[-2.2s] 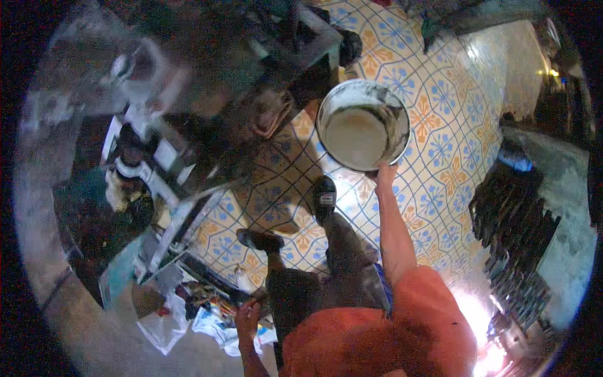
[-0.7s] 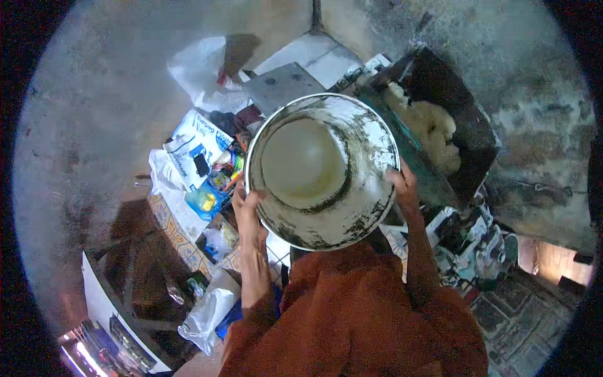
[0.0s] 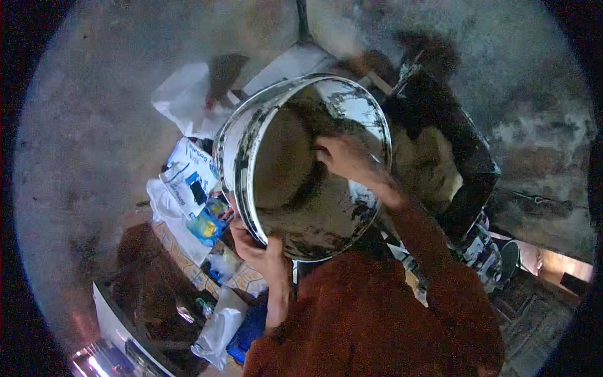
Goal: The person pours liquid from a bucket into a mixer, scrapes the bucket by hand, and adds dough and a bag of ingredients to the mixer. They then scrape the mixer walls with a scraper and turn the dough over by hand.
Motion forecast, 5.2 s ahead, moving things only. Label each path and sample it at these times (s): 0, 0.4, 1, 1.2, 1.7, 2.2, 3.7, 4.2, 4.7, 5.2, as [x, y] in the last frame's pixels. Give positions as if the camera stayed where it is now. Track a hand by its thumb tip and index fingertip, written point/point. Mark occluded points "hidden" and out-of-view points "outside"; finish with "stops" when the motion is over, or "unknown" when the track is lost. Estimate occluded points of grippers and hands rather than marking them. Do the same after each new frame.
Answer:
stained white bucket: [303, 168] [292, 165] [296, 170] [292, 195] [316, 131] [320, 116] [321, 122] [325, 121] [351, 109] [355, 96]
left hand: [273, 226]/[247, 210] [272, 226]/[244, 214] [269, 242]/[221, 228] [265, 259]/[219, 240] [317, 176]/[265, 159] [360, 143]/[322, 125] [366, 144]/[323, 130] [337, 149]/[285, 148] [337, 134]/[291, 124] [335, 87]/[296, 94]
right hand: [314, 147]/[315, 141] [296, 153]/[300, 153] [349, 175]/[351, 180] [433, 188]/[434, 190] [406, 113]/[403, 118] [291, 125]/[295, 128] [291, 119]/[293, 118] [356, 134]/[346, 136] [442, 118]/[441, 120] [427, 114]/[425, 110]

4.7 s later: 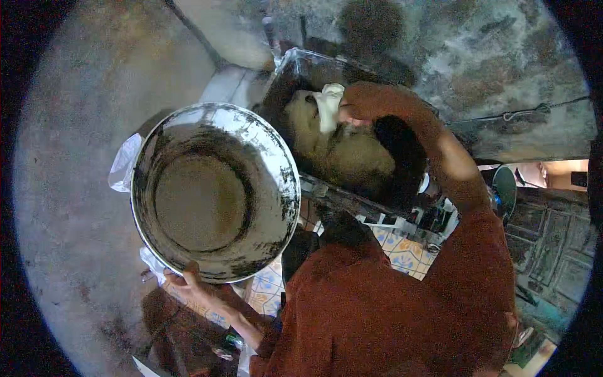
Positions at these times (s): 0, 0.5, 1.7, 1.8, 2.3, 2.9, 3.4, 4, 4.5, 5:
stained white bucket: [215, 193] [212, 180] [336, 239] [364, 250] [433, 264] [443, 264] stops
left hand: [190, 258]/[168, 255] [162, 232]/[157, 231] [254, 175]/[259, 162] [269, 218]/[272, 205] [284, 259]/[284, 250] [257, 223]/[257, 214] [171, 92]/[172, 92] [180, 44]/[175, 50] stops
right hand: [344, 118]/[349, 116] [337, 107]/[335, 101] [342, 260]/[349, 264] [367, 280]/[370, 284] [421, 274]/[417, 270] [384, 222]/[386, 220] [281, 62]/[287, 62] [257, 39]/[269, 44] [254, 37]/[266, 43] [262, 44]/[273, 47]

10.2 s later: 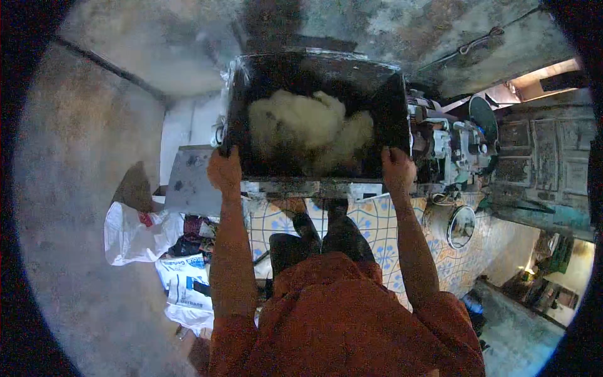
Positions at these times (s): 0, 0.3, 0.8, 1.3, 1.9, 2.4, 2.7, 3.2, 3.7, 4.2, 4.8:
right hand: [386, 149]/[391, 153] [386, 149]/[392, 151] [386, 149]/[391, 154] [386, 147]/[391, 150] [386, 148]/[392, 151] [386, 146]/[391, 150] [386, 148]/[391, 152] [386, 148]/[391, 150] [378, 147]/[382, 146] [337, 93]/[336, 95] [360, 113]/[360, 110]

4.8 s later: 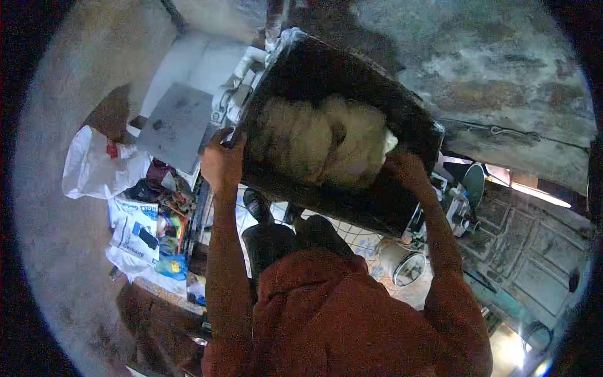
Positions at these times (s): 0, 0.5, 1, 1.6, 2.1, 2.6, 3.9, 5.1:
large mass of dough: [320, 141] [321, 132] [323, 143] [332, 142] [319, 135] [328, 142] [326, 138] [335, 141]
left hand: [243, 133]/[228, 129] [243, 131]/[227, 127] [245, 133]/[230, 129] [245, 133]/[230, 129] [244, 134]/[229, 129] [244, 136]/[229, 131] [247, 135]/[230, 131] [353, 222]/[333, 187]
right hand: [387, 159]/[387, 154] [351, 154]/[355, 132] [406, 168]/[411, 162] [365, 178]/[369, 157] [351, 157]/[359, 133] [391, 176]/[395, 170] [364, 199]/[368, 177] [396, 205]/[400, 182]

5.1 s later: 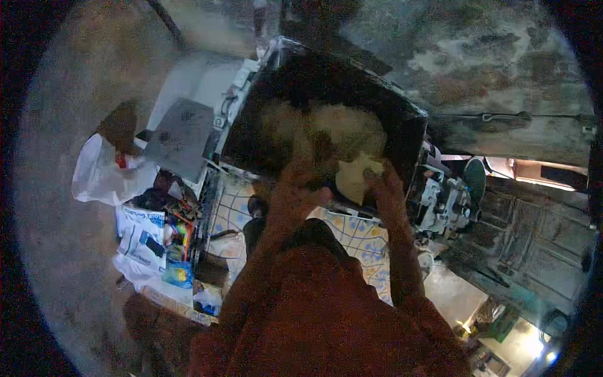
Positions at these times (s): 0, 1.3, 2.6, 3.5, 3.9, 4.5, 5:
small lump of dough: [356, 179] [288, 197] [317, 203] [381, 150] [379, 172] [240, 153] [288, 193]
left hand: [321, 182]/[304, 157] [280, 185]/[279, 179] [300, 198]/[290, 173] [303, 212]/[268, 166] [236, 237]/[227, 221] [215, 235]/[211, 223] [292, 191]/[282, 177]
right hand: [365, 172]/[370, 155] [330, 218]/[355, 164] [302, 221]/[301, 188] [386, 155]/[379, 142] [377, 176]/[374, 169] [237, 156]/[241, 155] [292, 185]/[283, 173]

